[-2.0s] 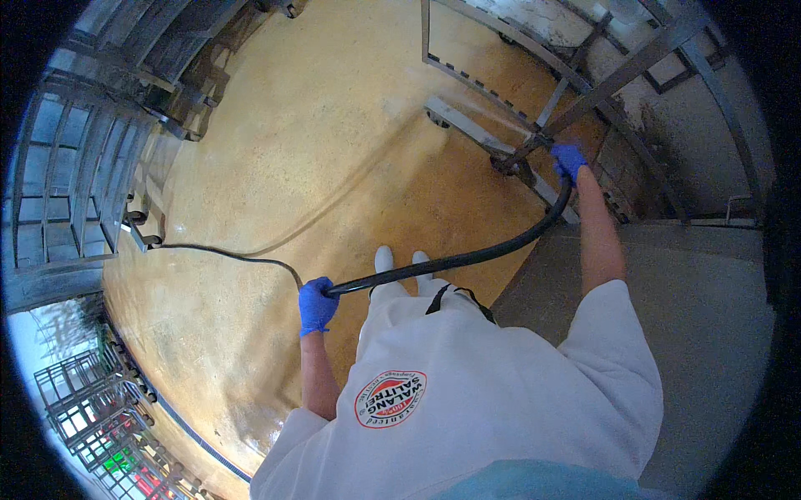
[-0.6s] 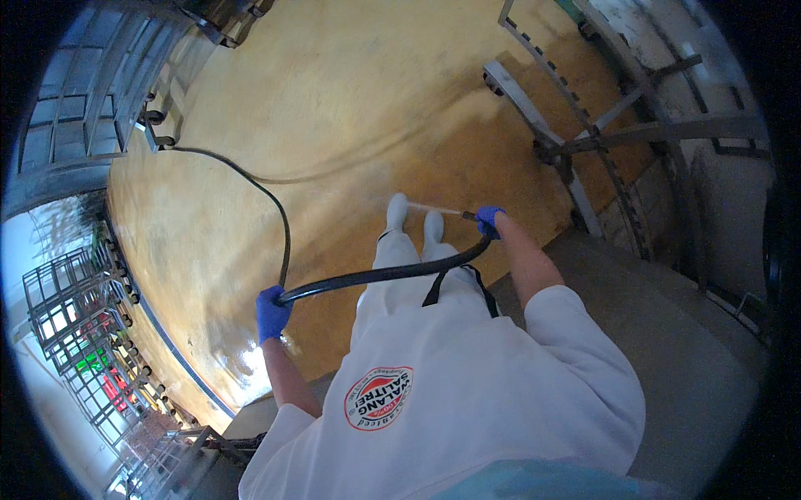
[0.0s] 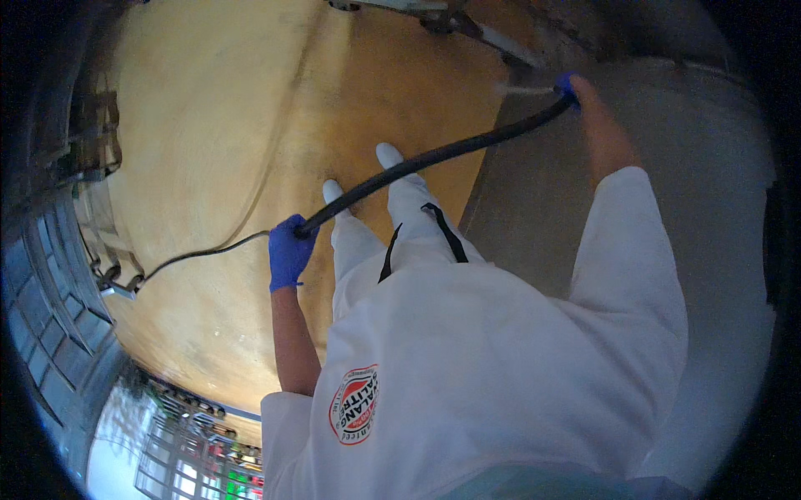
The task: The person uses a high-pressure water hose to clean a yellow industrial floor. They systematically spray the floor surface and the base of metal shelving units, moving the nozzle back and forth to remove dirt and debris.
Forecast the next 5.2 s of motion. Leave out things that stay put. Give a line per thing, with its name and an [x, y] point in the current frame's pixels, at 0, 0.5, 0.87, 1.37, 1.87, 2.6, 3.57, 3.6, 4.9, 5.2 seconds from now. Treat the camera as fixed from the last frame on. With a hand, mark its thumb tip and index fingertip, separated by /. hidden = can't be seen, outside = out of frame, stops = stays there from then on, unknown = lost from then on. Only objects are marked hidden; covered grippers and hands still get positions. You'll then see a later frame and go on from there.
black water hose with nozzle: [425, 159] [371, 176] [358, 178] [342, 202] [305, 266] [305, 252] [280, 154] [275, 150] [202, 25] outside
left hand: [316, 227]/[303, 230] [255, 228]/[245, 231] [242, 228]/[233, 231] [238, 258]/[227, 253] [237, 327]/[231, 332] [259, 335]/[256, 340] [263, 295]/[262, 305] [259, 292]/[259, 302] [152, 139]/[149, 150] [146, 100]/[142, 107]
right hand: [554, 88]/[564, 93] [541, 135]/[540, 147] [512, 144]/[521, 154] [475, 132]/[477, 143] [385, 179]/[392, 183] [338, 145]/[341, 148] [326, 23]/[324, 22] [322, 18]/[320, 17] outside outside

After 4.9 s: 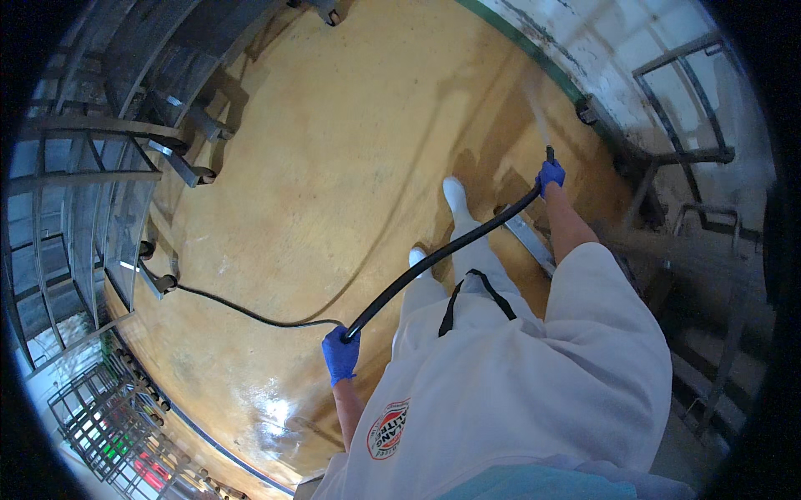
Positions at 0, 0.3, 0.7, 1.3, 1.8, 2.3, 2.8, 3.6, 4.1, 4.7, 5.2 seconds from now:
black water hose with nozzle: [444, 251] [459, 219] [489, 162] [493, 106] [502, 144] [502, 173] [502, 181] [457, 206] [502, 165] [478, 151] [434, 144]
left hand: [356, 332]/[348, 339] [371, 302]/[364, 306] [400, 247]/[393, 252] [406, 202]/[398, 207] [409, 203]/[402, 203] [397, 222]/[392, 222] [399, 228]/[395, 230] [362, 260]/[353, 267] [393, 196]/[387, 196] [373, 182]/[365, 182] [334, 197]/[325, 205]
right hand: [544, 162]/[544, 160] [546, 129]/[547, 126] [547, 70]/[547, 66] [527, 12]/[526, 9] [575, 74]/[572, 76] [562, 108]/[559, 108] [554, 112]/[553, 115] [514, 162]/[517, 165] [571, 122]/[569, 119] [536, 103]/[533, 106] [481, 102]/[485, 105]

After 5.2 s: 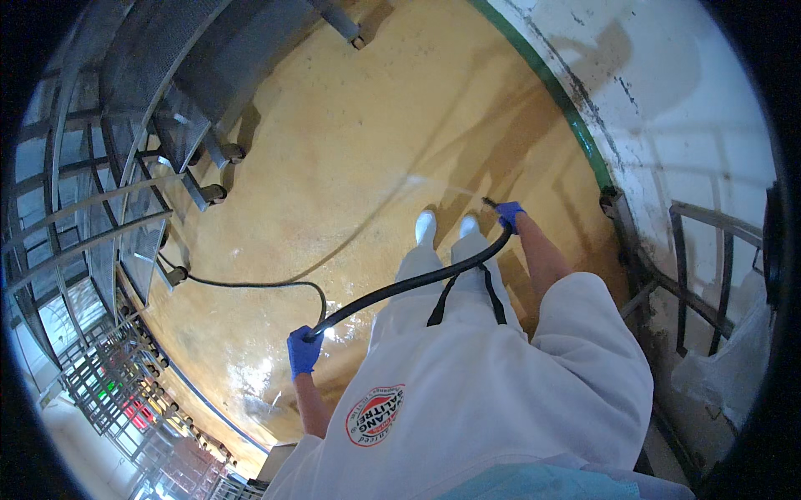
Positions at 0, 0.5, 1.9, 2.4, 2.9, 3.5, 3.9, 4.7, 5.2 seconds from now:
black water hose with nozzle: [419, 281] [500, 235] [520, 200] [522, 186] [505, 164] [484, 114] [479, 96] [507, 78] [489, 67]
left hand: [320, 333]/[313, 340] [380, 286]/[374, 288] [413, 295]/[408, 301] [403, 278]/[398, 280] [386, 239]/[378, 243] [361, 197]/[353, 202] [362, 184]/[353, 187] [380, 153]/[374, 154] [354, 185]/[347, 184]
right hand: [493, 210]/[496, 215] [582, 161]/[580, 157] [569, 103]/[568, 105] [553, 76]/[549, 76] [539, 55]/[534, 51] [545, 33]/[543, 34] [533, 12]/[530, 13] outside outside

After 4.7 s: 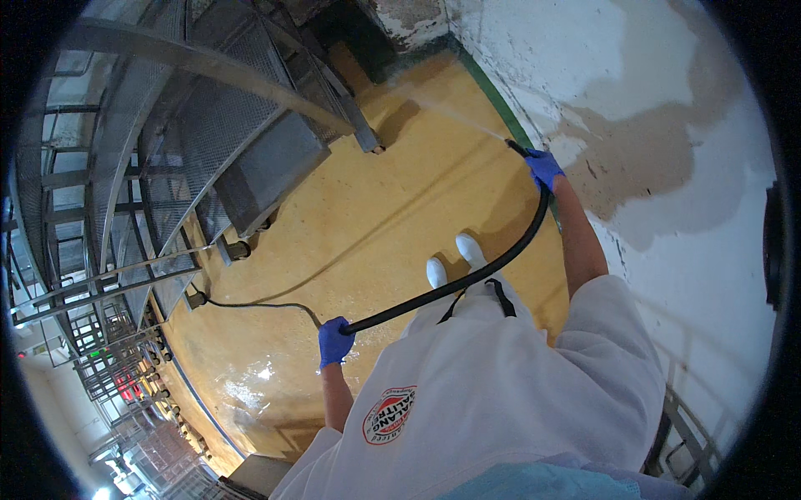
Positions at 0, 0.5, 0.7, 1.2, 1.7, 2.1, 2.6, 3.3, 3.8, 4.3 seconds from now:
black water hose with nozzle: [466, 281] [447, 279] [435, 282] [434, 270] [432, 251] [425, 252] [433, 254] [443, 256] [454, 245] [457, 238]
left hand: [352, 328]/[347, 330] [330, 350]/[325, 350] [328, 360]/[323, 363] [339, 365]/[335, 368] [340, 363]/[336, 368] [341, 369]/[337, 373] [346, 357]/[344, 361] [348, 355]/[346, 357] [352, 350]/[350, 353] [358, 344]/[354, 346]
right hand: [525, 160]/[522, 152] [479, 138]/[482, 126] [462, 138]/[466, 126] [444, 121]/[444, 108] [450, 103]/[452, 92] [437, 101]/[444, 86] [448, 93]/[451, 79] [448, 95]/[448, 80] [472, 91]/[473, 77] [464, 78]/[462, 66]

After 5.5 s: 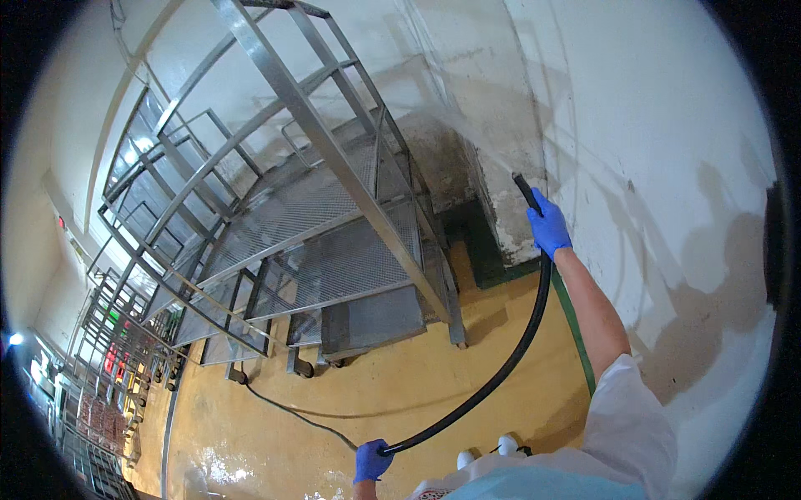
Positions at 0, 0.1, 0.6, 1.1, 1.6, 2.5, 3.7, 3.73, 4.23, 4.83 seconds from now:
black water hose with nozzle: [503, 372] [506, 367] [490, 403] [446, 476] [449, 477] outside [379, 494] [375, 493] [352, 496] outside
left hand: [392, 450]/[385, 451] [395, 447]/[387, 447] [383, 454]/[375, 455] [355, 482]/[347, 481] [351, 491]/[346, 490] outside outside [314, 499]/outside [299, 498]/[293, 498] outside
right hand: [531, 210]/[533, 190] [536, 199]/[537, 177] [564, 157]/[560, 125] [507, 233]/[502, 198] [539, 260]/[532, 247] [531, 376]/[534, 381] [386, 334]/[390, 315] [382, 336]/[386, 316] [360, 362]/[373, 352] [378, 388]/[381, 372]

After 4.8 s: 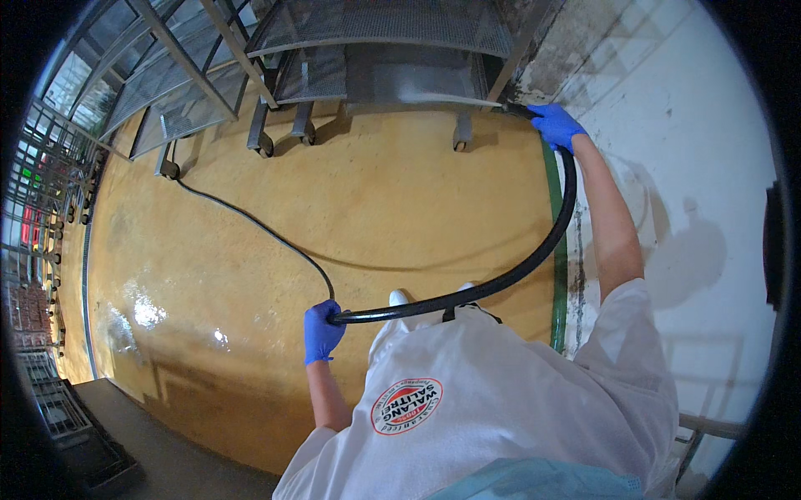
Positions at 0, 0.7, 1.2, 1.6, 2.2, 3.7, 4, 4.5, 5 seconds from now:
black water hose with nozzle: [494, 285] [428, 292] [398, 268] [438, 267] [455, 260] [490, 209] [538, 188] [521, 171] [498, 180]
left hand: [346, 313]/[334, 318] [290, 339]/[283, 347] [289, 344]/[283, 346] [298, 335]/[293, 340] [310, 326]/[305, 331] [340, 312]/[332, 315] [354, 286]/[344, 290] [347, 291]/[338, 293] [341, 295]/[334, 298]
right hand: [535, 123]/[527, 112] [497, 148]/[499, 138] [494, 161]/[498, 157] [523, 126]/[529, 111] [520, 90]/[520, 76] outside outside outside outside

